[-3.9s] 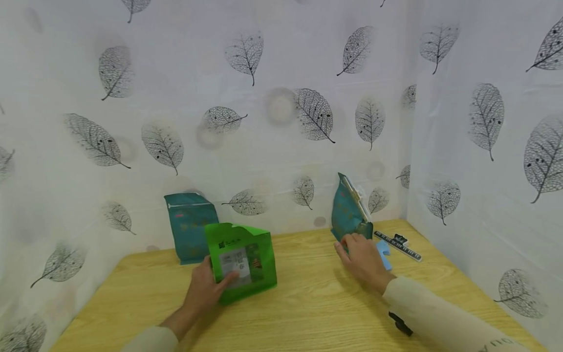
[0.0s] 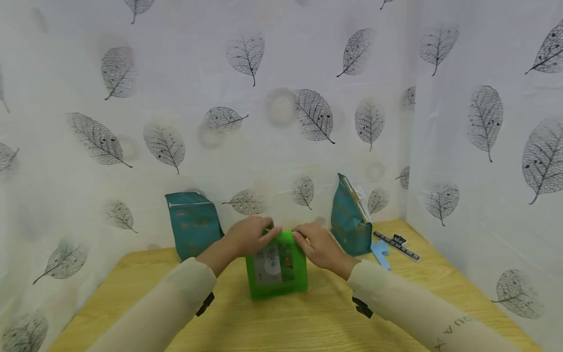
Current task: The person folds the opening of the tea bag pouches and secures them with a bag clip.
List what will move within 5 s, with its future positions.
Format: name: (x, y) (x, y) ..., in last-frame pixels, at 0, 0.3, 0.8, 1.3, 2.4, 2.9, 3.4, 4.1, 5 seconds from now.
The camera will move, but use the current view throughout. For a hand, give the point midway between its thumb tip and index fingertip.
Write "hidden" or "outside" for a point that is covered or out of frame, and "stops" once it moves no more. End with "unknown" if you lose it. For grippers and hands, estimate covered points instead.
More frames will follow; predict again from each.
light blue bag clip: (381, 254) (381, 254) (381, 254) (381, 254) (378, 251) (384, 268) (387, 280) (382, 277) (348, 259)
right hand: (291, 236) (292, 238) (295, 242) (317, 238) (384, 263) (394, 283) (392, 283) (382, 273) (345, 253)

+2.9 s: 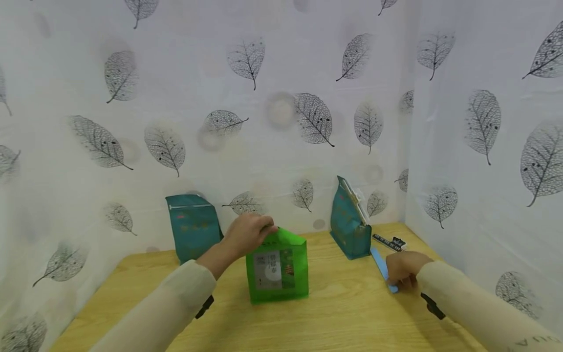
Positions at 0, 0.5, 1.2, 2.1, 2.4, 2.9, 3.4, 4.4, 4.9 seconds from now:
light blue bag clip: (384, 270) (387, 282) (381, 280) (348, 261) (343, 252) (335, 248) (325, 245) (302, 241) (289, 237)
right hand: (394, 286) (392, 285) (382, 276) (345, 255) (341, 246) (333, 243) (325, 241) (304, 238) (288, 236)

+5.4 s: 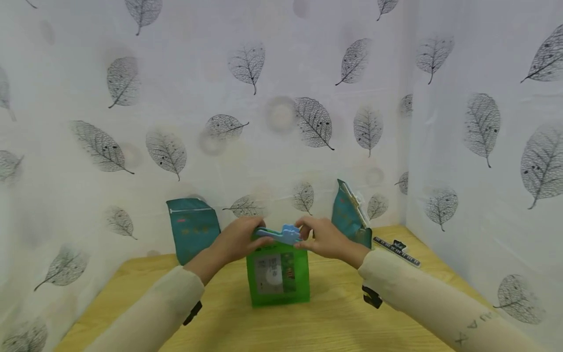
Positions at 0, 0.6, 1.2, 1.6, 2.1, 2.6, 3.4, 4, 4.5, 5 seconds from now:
green tea pouch: (278, 271) (278, 268) (278, 267) (282, 262) (295, 255) (311, 244) (322, 233) (324, 231) stops
teal tea pouch: (194, 233) (194, 233) (194, 233) (194, 233) (194, 233) (194, 233) (198, 232) (198, 230) (201, 234) (207, 240)
light blue bag clip: (285, 236) (286, 237) (286, 237) (290, 235) (303, 229) (321, 220) (332, 212) (332, 211) stops
left hand: (269, 239) (256, 249) (260, 263) (259, 253) (235, 252) (203, 253) (195, 245) (198, 239) (197, 244) (204, 249)
right hand: (292, 239) (299, 250) (298, 271) (300, 269) (311, 265) (328, 258) (335, 250) (334, 242) (335, 246) (335, 254)

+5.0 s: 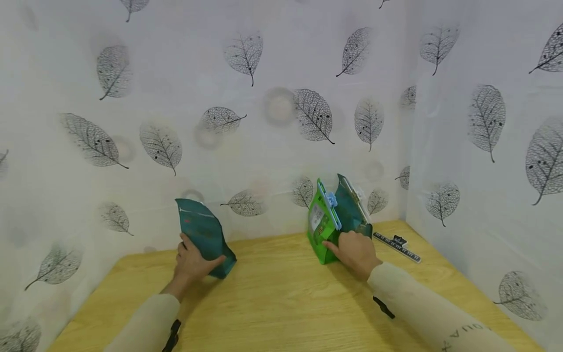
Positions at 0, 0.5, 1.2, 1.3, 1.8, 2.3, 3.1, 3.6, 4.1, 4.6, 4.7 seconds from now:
teal tea pouch: (203, 237) (212, 240) (224, 248) (225, 249) (233, 249) (243, 251) (262, 252) (278, 255) (289, 265) stops
left hand: (202, 245) (208, 248) (219, 256) (220, 256) (230, 258) (239, 258) (257, 259) (266, 258) (265, 264) (281, 228) (288, 230)
right hand: (335, 251) (334, 255) (329, 259) (329, 258) (322, 258) (315, 259) (293, 259) (293, 262) (313, 255) (305, 230) (302, 231)

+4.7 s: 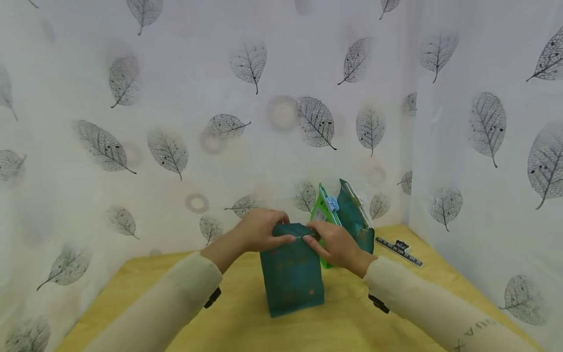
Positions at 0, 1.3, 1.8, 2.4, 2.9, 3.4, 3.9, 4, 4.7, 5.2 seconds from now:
black patterned bag clip: (400, 250) (400, 250) (400, 250) (400, 250) (400, 250) (400, 250) (400, 250) (400, 250) (400, 250) (403, 267)
right hand: (305, 234) (305, 237) (303, 243) (303, 247) (304, 248) (309, 245) (353, 214) (371, 212) (415, 257) (416, 277)

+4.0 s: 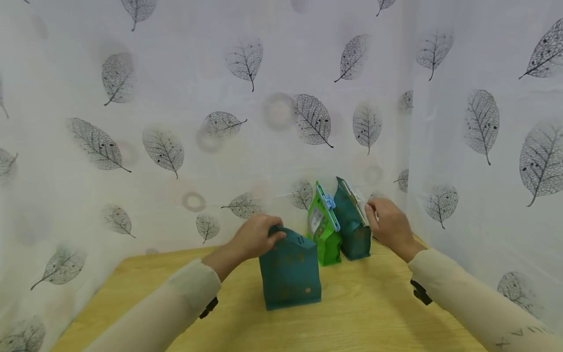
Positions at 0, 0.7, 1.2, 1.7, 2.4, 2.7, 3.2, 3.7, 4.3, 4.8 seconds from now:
black patterned bag clip: (396, 247) (395, 246) (399, 263) (398, 265) (407, 254) (401, 248) (357, 244) (341, 245) (329, 245) (316, 245)
right hand: (367, 209) (410, 254) (412, 273) (399, 263) (403, 246) (397, 242) (357, 238) (342, 238) (332, 239) (320, 237)

